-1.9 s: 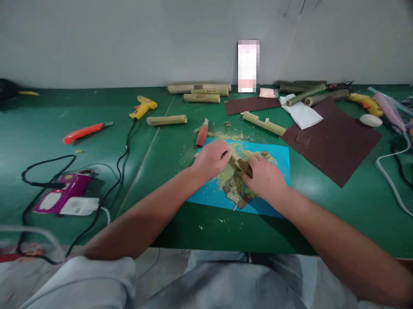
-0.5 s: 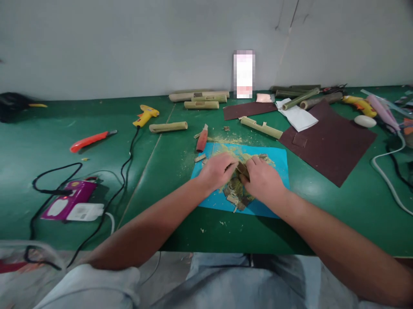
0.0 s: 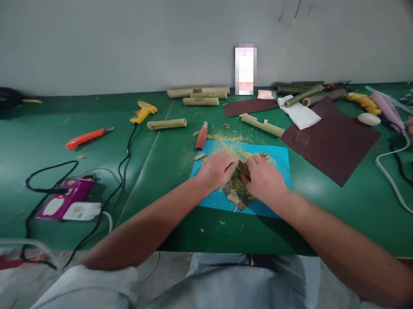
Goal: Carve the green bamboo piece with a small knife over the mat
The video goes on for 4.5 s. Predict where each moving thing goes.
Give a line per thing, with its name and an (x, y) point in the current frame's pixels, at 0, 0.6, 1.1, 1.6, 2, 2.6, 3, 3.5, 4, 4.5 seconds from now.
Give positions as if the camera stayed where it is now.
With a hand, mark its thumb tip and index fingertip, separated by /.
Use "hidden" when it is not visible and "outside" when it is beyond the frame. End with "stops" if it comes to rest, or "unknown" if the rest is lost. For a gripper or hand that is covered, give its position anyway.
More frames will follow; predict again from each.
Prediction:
small dark folded sandpaper strip: (229, 167) (226, 161) (224, 159) (225, 157) (226, 163) (227, 160) (222, 155) (227, 163) stops

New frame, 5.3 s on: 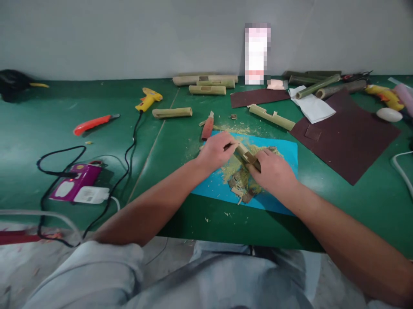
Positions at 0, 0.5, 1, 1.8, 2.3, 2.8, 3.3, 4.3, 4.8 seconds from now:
small dark folded sandpaper strip: (229, 146) (229, 145) (230, 149) (230, 148) (226, 144) (228, 147) (230, 147) (234, 153) (235, 155)
left hand: (239, 148)/(237, 155) (239, 147)/(237, 153) (239, 148)/(239, 152) (237, 148)/(242, 147) (236, 145)/(236, 142) (236, 147)/(240, 145) (241, 147)/(240, 152) stops

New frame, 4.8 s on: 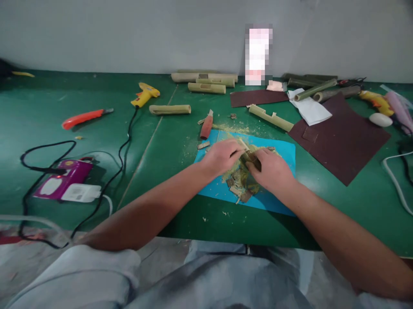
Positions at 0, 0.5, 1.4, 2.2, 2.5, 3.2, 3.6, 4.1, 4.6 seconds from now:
small dark folded sandpaper strip: (234, 153) (230, 145) (234, 151) (234, 150) (230, 143) (224, 143) (227, 148) (226, 149) (226, 155)
left hand: (241, 146)/(240, 150) (236, 146)/(241, 142) (242, 148)/(240, 152) (245, 150)/(244, 153) (240, 143)/(241, 144) (235, 147)/(234, 147) (238, 151)/(238, 151) (237, 149)/(239, 151) (237, 162)/(238, 163)
right hand: (250, 161)/(253, 162) (251, 162)/(252, 161) (251, 162)/(253, 163) (250, 160)/(252, 160) (252, 161)/(255, 162) (260, 162)/(257, 157) (259, 163)/(252, 154) (244, 172)/(243, 160) (248, 169)/(249, 162)

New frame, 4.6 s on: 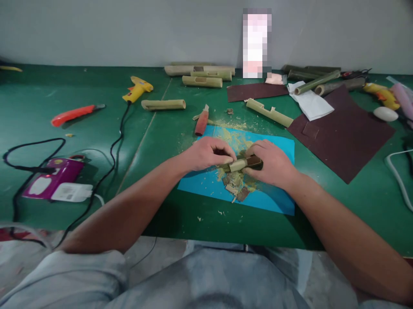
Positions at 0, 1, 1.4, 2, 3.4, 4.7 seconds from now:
green bamboo piece with cut slot: (245, 163) (247, 156) (248, 156) (249, 157) stops
small dark folded sandpaper strip: (222, 154) (223, 151) (223, 153) (226, 157) (229, 160) hidden
left hand: (233, 160)/(234, 162) (235, 152)/(237, 153) (234, 154)/(237, 154) (234, 156)/(238, 158) (236, 157)/(239, 159) (242, 159)/(243, 161)
right hand: (245, 168)/(246, 161) (248, 159)/(252, 155) stops

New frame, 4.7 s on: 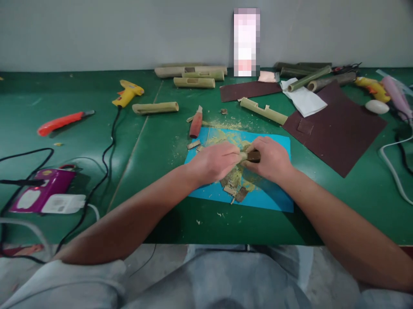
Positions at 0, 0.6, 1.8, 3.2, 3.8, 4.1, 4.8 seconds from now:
left hand: (239, 159)/(240, 161) (240, 159)/(242, 158) (239, 156)/(244, 157) (239, 154)/(241, 152) stops

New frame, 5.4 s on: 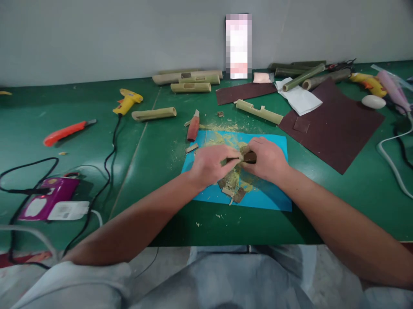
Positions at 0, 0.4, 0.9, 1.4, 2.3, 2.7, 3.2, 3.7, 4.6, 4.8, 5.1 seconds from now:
small dark folded sandpaper strip: (228, 160) (226, 154) (227, 154) (228, 154) (227, 154) (230, 159) (229, 159) (235, 152) (238, 158) stops
left hand: (239, 157)/(239, 155) (240, 156)/(239, 154) (241, 156)/(240, 154) (241, 156)/(241, 155) (242, 156)/(241, 156) (242, 159)/(242, 158) (238, 159)/(240, 161) (233, 152)/(234, 152) (233, 157)/(234, 161) stops
right hand: (241, 161)/(246, 157) (241, 162)/(246, 157) (241, 161)/(246, 156) (241, 162)/(246, 157) (241, 162)/(245, 157) (241, 162)/(244, 157) (240, 163)/(244, 157) (241, 155)/(240, 154) (235, 161)/(241, 165) stops

